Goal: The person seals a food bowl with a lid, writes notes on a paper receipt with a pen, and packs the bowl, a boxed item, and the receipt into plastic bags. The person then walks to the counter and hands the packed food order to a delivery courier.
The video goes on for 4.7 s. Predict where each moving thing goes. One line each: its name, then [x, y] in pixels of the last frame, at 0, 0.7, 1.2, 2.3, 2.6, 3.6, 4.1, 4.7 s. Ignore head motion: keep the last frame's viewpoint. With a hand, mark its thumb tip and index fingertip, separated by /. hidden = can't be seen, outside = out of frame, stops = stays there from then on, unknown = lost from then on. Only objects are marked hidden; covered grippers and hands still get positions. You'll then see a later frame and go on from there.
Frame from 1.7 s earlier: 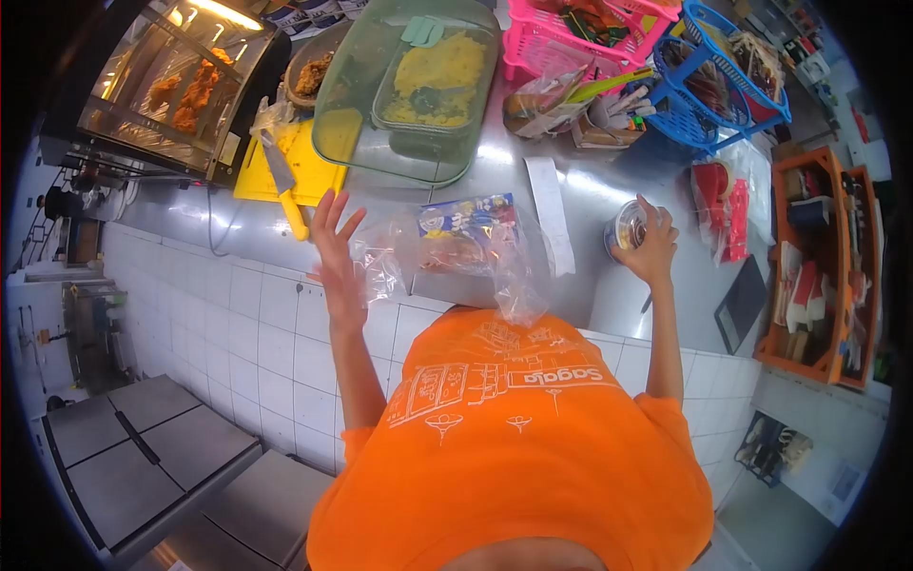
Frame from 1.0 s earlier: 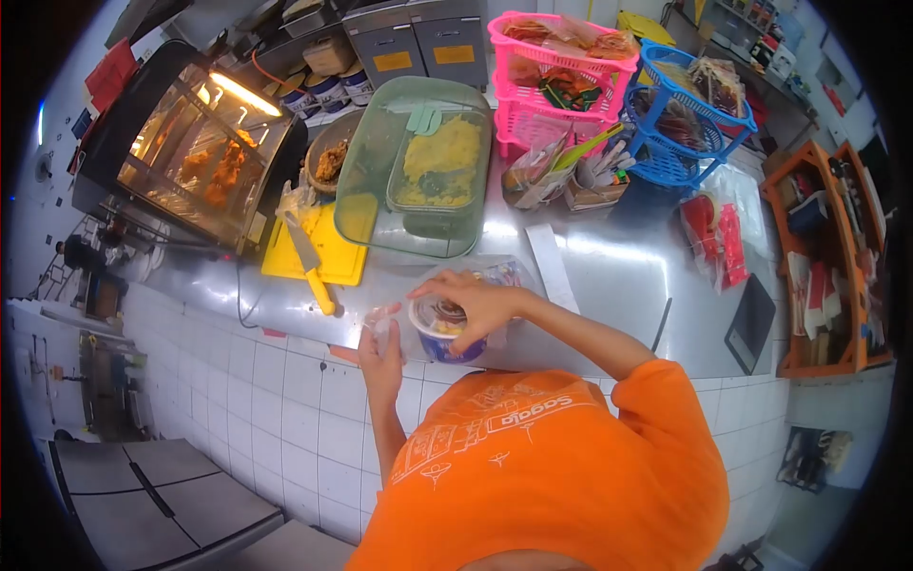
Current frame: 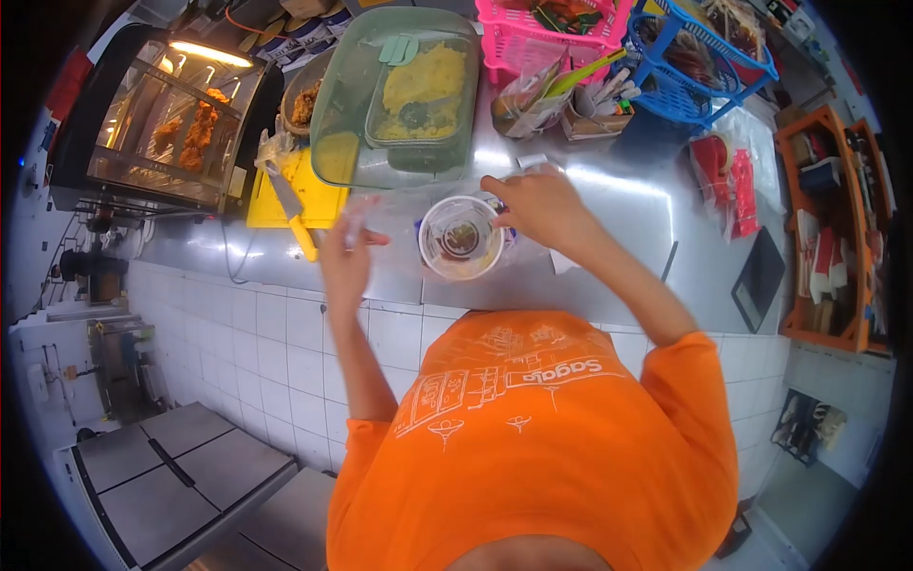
blue paper food bowl with clear lid: [461, 238] [544, 224] [659, 200] [690, 209] stops
clear plastic carrier bag: [449, 233] [595, 212] [673, 197] [729, 220] [683, 212] [688, 208] [678, 203] [671, 204]
blue printed food box: [499, 236] [626, 217] [643, 210] [674, 230] stops
white paper receipt: [558, 254] [558, 254] [558, 254] [638, 143] [567, 161] [641, 185] [632, 186] [644, 197]
left hand: [363, 221]/[370, 199] [546, 182]/[543, 135] [535, 134]/[521, 126] [713, 183]/[700, 109] [648, 178]/[624, 142] [671, 183]/[681, 150] [656, 199]/[664, 168] [666, 202]/[665, 176]
right hand: [497, 225]/[497, 194] [696, 159]/[687, 139] [770, 205]/[769, 182] [724, 188]/[721, 176] [697, 202]/[674, 188] [675, 200]/[663, 159] [670, 198]/[665, 166] [673, 182]/[671, 169]

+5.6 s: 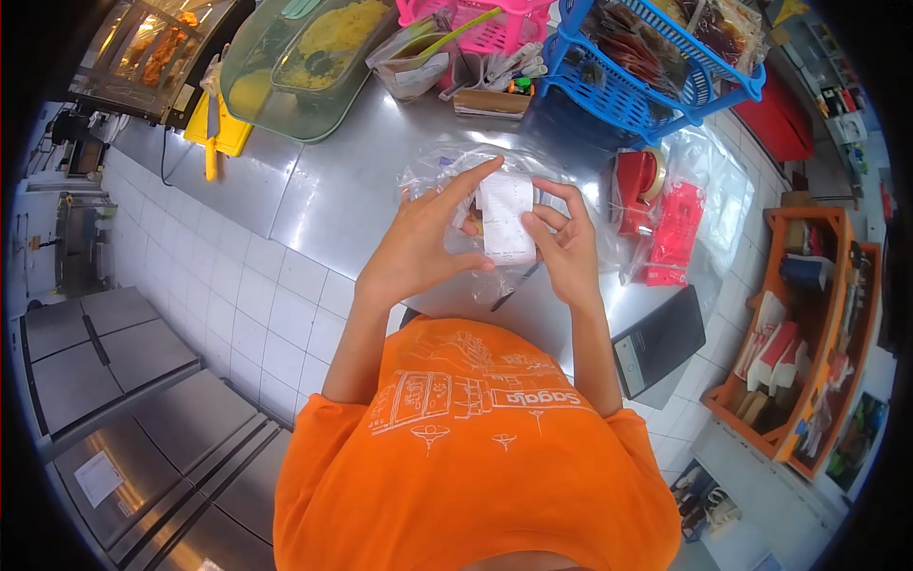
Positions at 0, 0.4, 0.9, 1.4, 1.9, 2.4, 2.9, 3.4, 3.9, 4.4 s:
blue paper food bowl with clear lid: [476, 217] [476, 217] [476, 217] [485, 195] [467, 200] [500, 198] [501, 187] [502, 187] [505, 192] [508, 193]
clear plastic carrier bag: [492, 207] [492, 207] [492, 207] [488, 201] [465, 200] [494, 199] stops
white paper receipt: [506, 217] [502, 220] [499, 218] [533, 209] [486, 207] [505, 197] [514, 215] [511, 218] [491, 210] [485, 197]
left hand: [491, 274]/[502, 170] [481, 218]/[482, 160] [480, 196]/[481, 157] [428, 190]/[450, 155] [387, 195]/[423, 145] [467, 217]/[486, 192] [497, 221]/[481, 188] [498, 224]/[498, 180] [502, 238]/[466, 148] [499, 240]/[465, 141]
right hand: [525, 219]/[535, 184] [522, 224]/[537, 183] [520, 223]/[538, 180] [537, 203]/[534, 160] [479, 204]/[455, 138] [534, 234]/[537, 173] [627, 319]/[608, 286] [688, 161]/[699, 157] [692, 163]/[698, 154] [712, 174]/[714, 153]

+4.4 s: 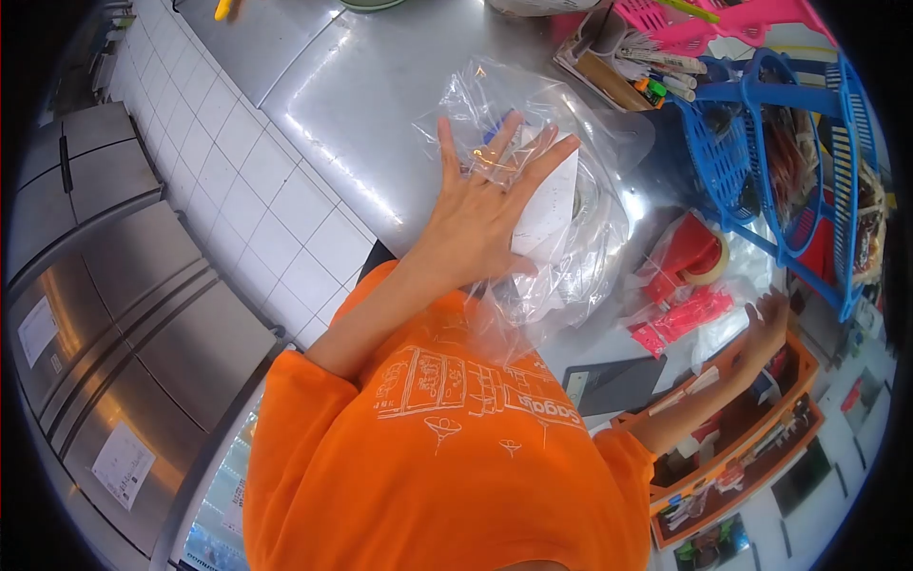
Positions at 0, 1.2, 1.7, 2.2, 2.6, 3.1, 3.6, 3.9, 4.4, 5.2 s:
clear plastic carrier bag: [549, 211] [547, 210] [517, 172] [517, 172] [517, 172] [517, 172] [517, 172] [517, 172] [517, 172] [526, 179]
white paper receipt: [546, 207] [543, 225] [533, 180] stops
red packet of disposable gloves: [685, 318] [742, 366] [596, 429] [539, 406] [549, 398] [587, 356] [654, 351] [694, 338] [693, 333] [691, 325]
clear disposable plastic glove: hidden hidden [661, 459] [618, 486] [681, 448] [726, 456] [736, 476] [685, 500] [717, 466] [412, 139]
left hand: [532, 262]/[570, 140] [507, 254]/[585, 172] [592, 478]/[689, 409] [584, 449]/[618, 411] [599, 455]/[652, 412] [654, 425]/[697, 387] [718, 422]/[746, 390] [760, 372]/[793, 347] [716, 449]/[754, 426] [370, 110]/[375, 75]
right hand: [754, 302]/[769, 288] [814, 448]/[821, 444] [691, 501]/[720, 511] [636, 479]/[673, 482] [710, 452]/[750, 460] [705, 457]/[758, 460] [727, 528]/[737, 522] [714, 520]/[726, 521] [673, 471]/[749, 479] [402, 167]/[386, 134]

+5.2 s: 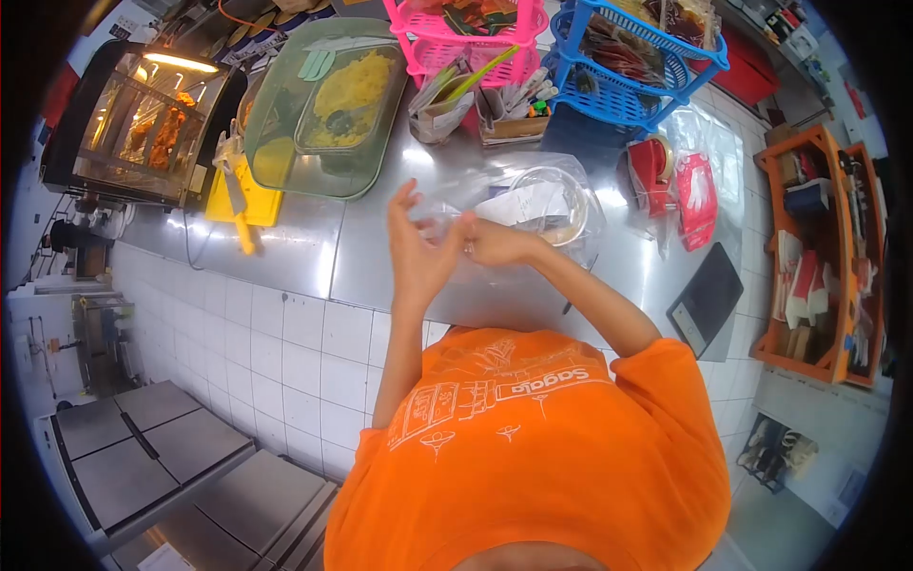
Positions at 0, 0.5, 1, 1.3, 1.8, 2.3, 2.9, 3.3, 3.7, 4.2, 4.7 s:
clear plastic carrier bag: [525, 211] [525, 214] [524, 226] [534, 233] [539, 227] [528, 215] [540, 222] [544, 219] [541, 221] [545, 227] [552, 201]
white paper receipt: [524, 204] [524, 204] [545, 207] [555, 215] [547, 213] [549, 212] [590, 226] stops
left hand: [432, 204]/[423, 190] [431, 196]/[437, 183] [465, 181]/[476, 170] [534, 216]/[538, 197] [521, 227]/[507, 169] [492, 182]/[503, 175] [585, 224]/[560, 146] [589, 247]/[580, 156] [583, 244]/[591, 186] [561, 256]/[599, 181] [571, 216]/[528, 130]
right hand: [460, 245]/[438, 238] [474, 247]/[455, 235] [551, 218]/[554, 212] [574, 246]/[574, 243] [552, 225]/[533, 190] [551, 239]/[530, 200] [587, 231]/[571, 186] [633, 298]/[604, 260] [641, 228]/[628, 212] [633, 288]/[632, 248] [649, 187]/[637, 161]

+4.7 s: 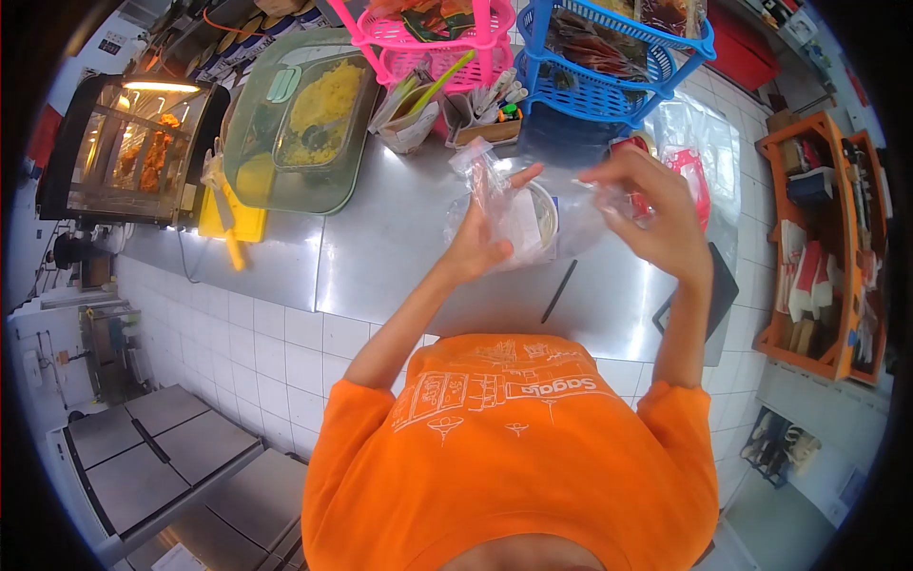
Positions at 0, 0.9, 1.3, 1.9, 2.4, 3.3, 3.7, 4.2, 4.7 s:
blue paper food bowl with clear lid: [521, 218] [521, 218] [521, 218] [518, 208] [318, 195] [290, 248] [372, 269] [431, 286] [619, 393]
clear plastic carrier bag: [519, 214] [512, 204] [516, 217] [507, 216] [302, 207] [271, 258] [349, 269] [423, 279] [633, 416]
blue printed food box: hidden hidden hidden [553, 213] [376, 198] [327, 265] [397, 294] [452, 324] hidden
white paper receipt: [519, 221] [519, 221] [519, 221] [412, 213] [298, 212] [262, 269] [349, 291] [418, 315] hidden
thin white cable tie: hidden hidden hidden hidden hidden hidden [434, 177] [550, 292] [688, 430]
left hand: [516, 245]/[479, 148] [520, 194]/[520, 154] [489, 221]/[475, 154] [512, 200]/[527, 205] [238, 150]/[306, 165] [222, 206]/[276, 221] [333, 238]/[365, 237] [444, 265]/[449, 250] [628, 426]/[663, 406]
right hand: [604, 210]/[588, 183] [472, 257]/[490, 186] [523, 191]/[522, 181] [488, 279]/[474, 215] [490, 111]/[484, 87] [500, 92]/[489, 72] [482, 165]/[497, 121] [531, 275]/[561, 233] [693, 441]/[699, 432]

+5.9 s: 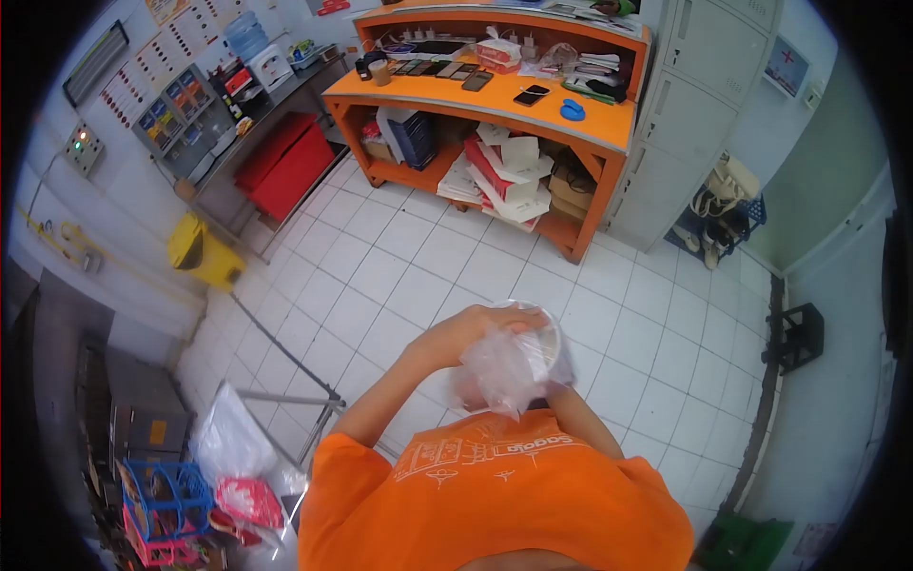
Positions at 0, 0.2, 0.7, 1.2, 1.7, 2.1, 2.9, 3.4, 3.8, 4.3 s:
blue paper food bowl with clear lid: [525, 343] [552, 259] [449, 97] [435, 75] [439, 68] stops
clear plastic carrier bag: [514, 363] [536, 264] [454, 99] [432, 69] [429, 58] stops
blue printed food box: [559, 368] [577, 279] [464, 110] [434, 80] hidden hidden hidden hidden hidden hidden
white paper receipt: [531, 357] [547, 257] [463, 111] [429, 64] [430, 55] stops
thin white cable tie: hidden hidden [504, 86] [439, 55] hidden hidden [432, 61] [431, 58] stops
left hand: [515, 345]/[542, 320] [540, 215]/[556, 196] [431, 88]/[437, 72] [430, 60]/[427, 59] [428, 59]/[425, 56] [430, 67]/[430, 65] [430, 76]/[431, 75] [428, 71]/[429, 70] [425, 66]/[426, 66] [427, 59]/[428, 58]
right hand: [513, 321]/[513, 315] [537, 239]/[533, 237] [506, 83]/[502, 85] [436, 62]/[441, 53] [428, 60]/[432, 48] [432, 58]/[443, 50] stops

